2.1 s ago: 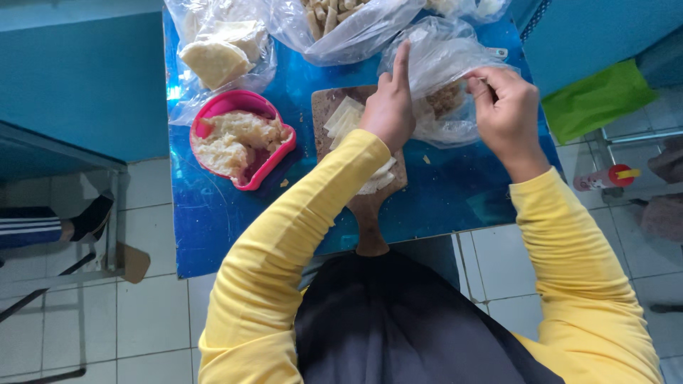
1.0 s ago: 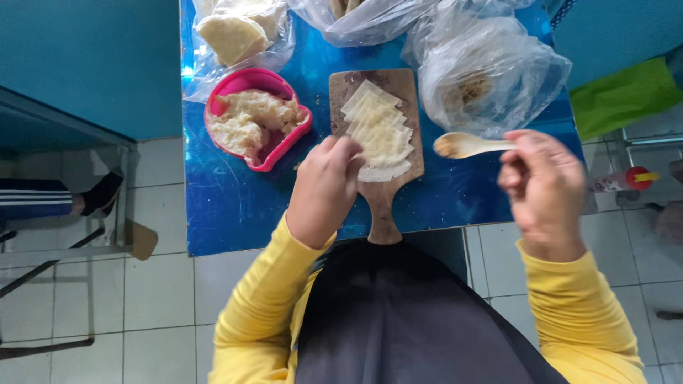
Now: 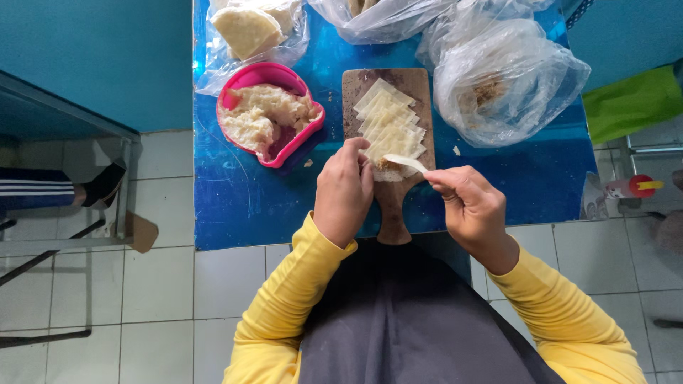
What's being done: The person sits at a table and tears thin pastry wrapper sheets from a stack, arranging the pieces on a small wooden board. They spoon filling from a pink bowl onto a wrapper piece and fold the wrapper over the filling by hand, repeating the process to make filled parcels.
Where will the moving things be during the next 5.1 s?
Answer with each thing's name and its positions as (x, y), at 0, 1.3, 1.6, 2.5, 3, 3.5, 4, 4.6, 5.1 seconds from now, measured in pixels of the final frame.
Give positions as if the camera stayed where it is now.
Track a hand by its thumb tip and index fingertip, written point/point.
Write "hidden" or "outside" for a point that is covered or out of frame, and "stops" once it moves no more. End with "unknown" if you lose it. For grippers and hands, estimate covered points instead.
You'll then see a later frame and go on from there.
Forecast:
small white plastic spoon: (411, 163) (498, 102) stops
thin pastry wrapper: (392, 164) (402, 161) (401, 158) (394, 162) (396, 152) stops
left hand: (370, 164)/(365, 144) (387, 168)/(391, 134) (389, 169)/(392, 137) (382, 177)/(393, 164) (386, 160)/(387, 157) (387, 151)/(386, 151) (383, 153)/(383, 148) stops
right hand: (438, 178)/(430, 171) (424, 165)/(431, 159) (412, 164)/(419, 161) (411, 172)/(402, 159) (410, 155)/(409, 148) (410, 170)/(408, 160) (406, 153)/(402, 146) (403, 151)/(400, 146) (403, 153)/(397, 148)

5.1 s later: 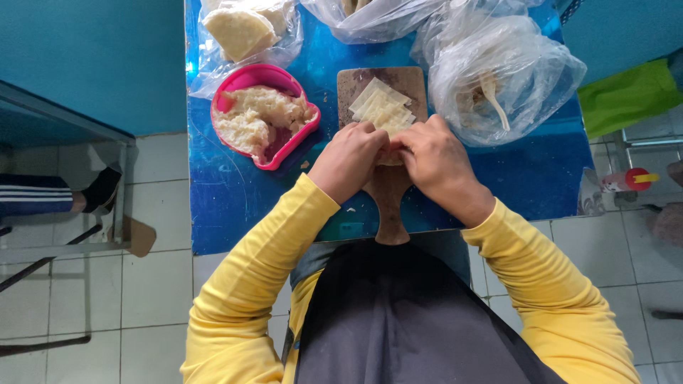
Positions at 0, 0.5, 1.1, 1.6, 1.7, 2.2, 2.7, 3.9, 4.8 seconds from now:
small white plastic spoon: (494, 100) (494, 100) (494, 100) (494, 100) (494, 100) (494, 100) (494, 100) (521, 92) (512, 94)
thin pastry wrapper: (391, 147) (390, 145) (388, 138) (383, 130) (382, 129) (392, 123) hidden hidden hidden
left hand: (377, 157)/(380, 151) (378, 152)/(379, 147) (380, 149)/(378, 143) (370, 145)/(382, 127) (369, 143)/(377, 117) (383, 142)/(387, 115) outside (353, 210)/(350, 206) (365, 144)/(356, 137)
right hand: (400, 152)/(394, 148) (401, 148)/(396, 144) (396, 142)/(396, 137) (402, 138)/(388, 130) (403, 138)/(388, 128) (403, 127)/(406, 113) (517, 127)/(498, 109) (535, 86)/(533, 86) (540, 80)/(530, 80)

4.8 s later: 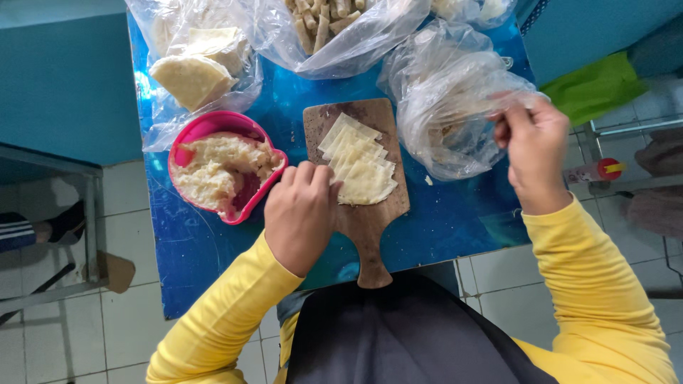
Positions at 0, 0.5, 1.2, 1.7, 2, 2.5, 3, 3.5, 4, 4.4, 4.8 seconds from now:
small white plastic spoon: (482, 115) (468, 157) (389, 188) (447, 163) (465, 136) stops
left hand: (338, 184)/(328, 178) (349, 193)/(335, 192) (351, 192)/(342, 187) (351, 195)/(350, 172) (354, 193)/(358, 171) (359, 196)/(364, 167) (365, 198)/(367, 165) (359, 205)/(368, 190) (367, 190)/(365, 189) (362, 185)/(363, 188) (370, 190)/(361, 188)
right hand: (509, 102)/(499, 101) (512, 146)/(499, 147) (422, 207)/(399, 199) (465, 186)/(463, 184) (464, 152)/(465, 129) (396, 190)/(401, 181) (392, 186)/(396, 176) (390, 194)/(381, 180) (383, 184)/(383, 178) (376, 196)/(381, 182) (378, 186)/(381, 181)

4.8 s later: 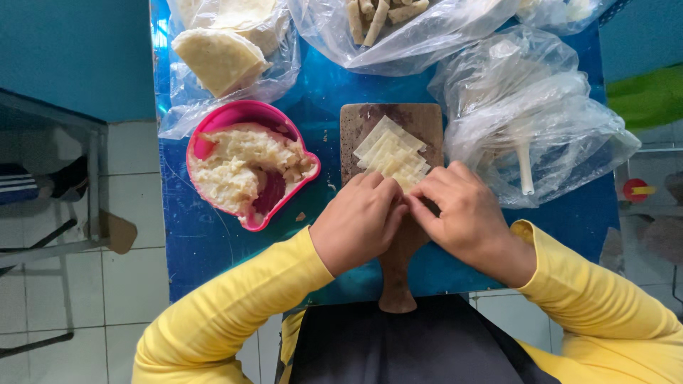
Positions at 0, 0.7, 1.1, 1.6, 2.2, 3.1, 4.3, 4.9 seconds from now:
small white plastic spoon: (523, 160) (523, 160) (523, 160) (523, 160) (523, 160) (523, 160) (523, 160) (532, 141)
thin pastry wrapper: (403, 192) (401, 194) (400, 194) (403, 187) (401, 183) (396, 166) hidden hidden
left hand: (403, 205)/(394, 201) (384, 212)/(392, 200) (383, 210)/(393, 200) (386, 198)/(394, 190) (379, 199)/(390, 187) (378, 190)/(391, 169) unknown
right hand: (412, 200)/(416, 196) (415, 206)/(408, 191) (412, 207)/(407, 194) (413, 190)/(412, 181) (412, 186)/(409, 179) (416, 182)/(400, 166) (533, 196)/(502, 176) (524, 144)/(521, 134)

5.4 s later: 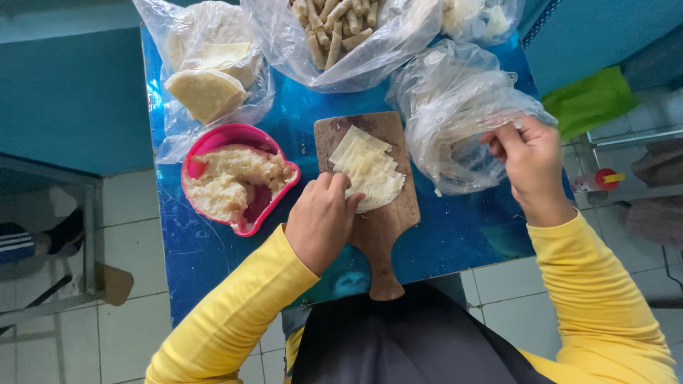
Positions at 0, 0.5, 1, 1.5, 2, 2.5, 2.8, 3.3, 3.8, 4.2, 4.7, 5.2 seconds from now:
small white plastic spoon: (482, 133) (502, 163) (403, 183) (408, 182) (516, 142) (473, 150) stops
left hand: (361, 196)/(346, 188) (353, 196)/(342, 193) (357, 202)/(347, 196) (356, 200)/(345, 196) (364, 193)/(359, 189) (367, 191)/(367, 171) (374, 198)/(372, 174) (367, 201)/(375, 187) (363, 211)/(373, 194) (376, 209)/(373, 193) (368, 190)/(364, 184) (358, 202)/(364, 187)
right hand: (498, 121)/(488, 126) (551, 154)/(534, 158) (425, 187)/(415, 181) (435, 184)/(424, 178) (523, 152)/(520, 142) (396, 189)/(399, 179) (394, 189)/(396, 181) (388, 193)/(388, 178) (398, 189)/(388, 178) (390, 191)/(384, 180) (381, 187)/(385, 179) (383, 191)/(376, 183)

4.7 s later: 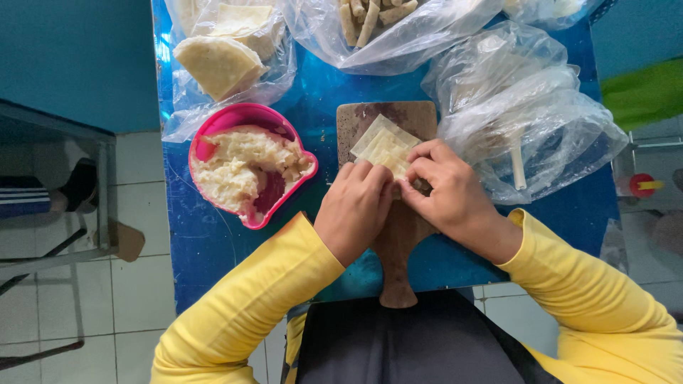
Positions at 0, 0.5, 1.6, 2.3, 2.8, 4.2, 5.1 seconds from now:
small white plastic spoon: (516, 159) (516, 159) (516, 159) (516, 159) (516, 159) (516, 159) (518, 128)
thin pastry wrapper: (398, 181) (395, 177) (390, 172) (387, 166) (386, 157) hidden hidden
fanned stack of pastry wrappers: (385, 146) (385, 146) (385, 146) (385, 146) (385, 146) (399, 158) (414, 203)
left hand: (390, 187)/(386, 181) (377, 198)/(386, 184) (372, 189)/(381, 175) (382, 177)/(382, 167) (370, 173)/(380, 155) (383, 151)/(385, 118) (419, 205)/(408, 165)
right hand: (404, 184)/(410, 177) (406, 190)/(400, 180) (407, 175)/(397, 168) (403, 168)/(396, 161) (402, 165)/(392, 154) (513, 165)/(529, 155) (507, 124)/(515, 109)

